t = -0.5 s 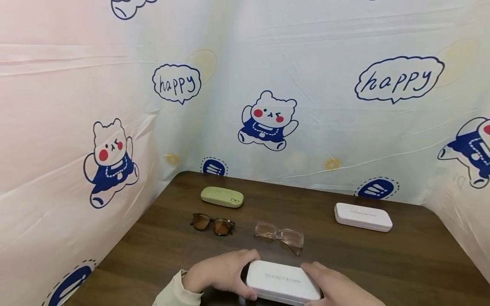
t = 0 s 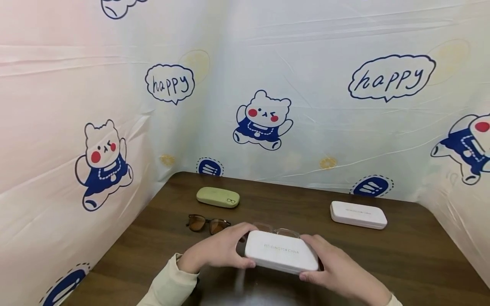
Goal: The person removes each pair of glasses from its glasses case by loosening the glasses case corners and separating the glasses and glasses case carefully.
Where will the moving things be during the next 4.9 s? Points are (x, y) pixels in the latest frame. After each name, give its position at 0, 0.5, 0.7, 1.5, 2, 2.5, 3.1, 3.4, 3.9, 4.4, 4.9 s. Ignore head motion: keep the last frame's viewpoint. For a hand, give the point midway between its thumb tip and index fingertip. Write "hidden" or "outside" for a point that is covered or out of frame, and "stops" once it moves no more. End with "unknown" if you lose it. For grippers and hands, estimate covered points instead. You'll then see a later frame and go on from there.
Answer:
white glasses case: (281, 252) (275, 231) (274, 219) (276, 200) (278, 203) stops
white glasses case: (358, 214) (358, 214) (358, 214) (358, 214) (358, 214) (358, 214) (358, 214) (358, 214) (356, 212) (360, 214) (368, 226)
left hand: (251, 250) (255, 224) (257, 214) (259, 200) (258, 207) (258, 209) (277, 201) (302, 199) (328, 205) (332, 214) (336, 224)
right hand: (291, 256) (288, 231) (289, 220) (285, 205) (286, 209) (286, 212) (298, 205) (325, 201) (365, 214) (369, 218) (375, 230)

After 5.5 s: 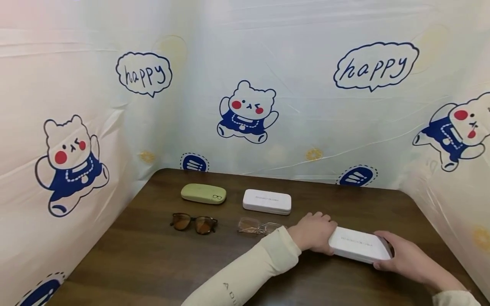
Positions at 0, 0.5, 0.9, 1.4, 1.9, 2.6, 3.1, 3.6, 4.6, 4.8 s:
white glasses case: (360, 246) (337, 281) (295, 290) (257, 292) (259, 292) (262, 290) (261, 290) (262, 291) (257, 285) (257, 286)
left hand: (327, 243) (302, 280) (265, 293) (234, 298) (227, 296) (224, 295) (227, 296) (225, 295) stops
right hand: (366, 248) (344, 285) (306, 299) (269, 299) (271, 299) (272, 295) (274, 290) (274, 283) (250, 294) (255, 289)

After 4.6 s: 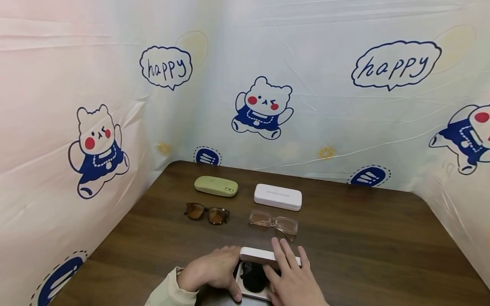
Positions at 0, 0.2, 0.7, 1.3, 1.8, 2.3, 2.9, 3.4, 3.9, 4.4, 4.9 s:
black sunglasses: (259, 278) (259, 278) (260, 279) (281, 272) (332, 229) (345, 236) (345, 241) (336, 242) (349, 245) stops
right hand: (261, 283) (266, 278) (267, 279) (280, 270) (329, 233) (342, 238) (343, 243) (320, 235) (279, 260) (274, 262) (274, 274)

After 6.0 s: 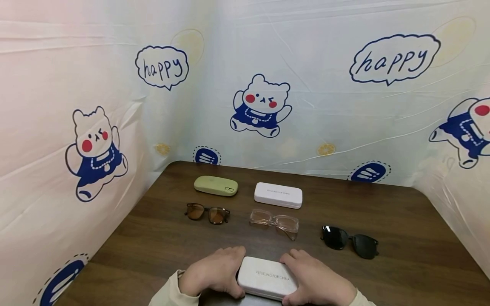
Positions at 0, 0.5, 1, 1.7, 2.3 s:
white glasses case: (268, 278) (267, 280) (272, 277) (325, 219) hidden
left hand: (237, 281) (241, 282) (247, 277) (294, 219) unknown
right hand: (272, 286) (273, 289) (280, 281) (334, 220) unknown

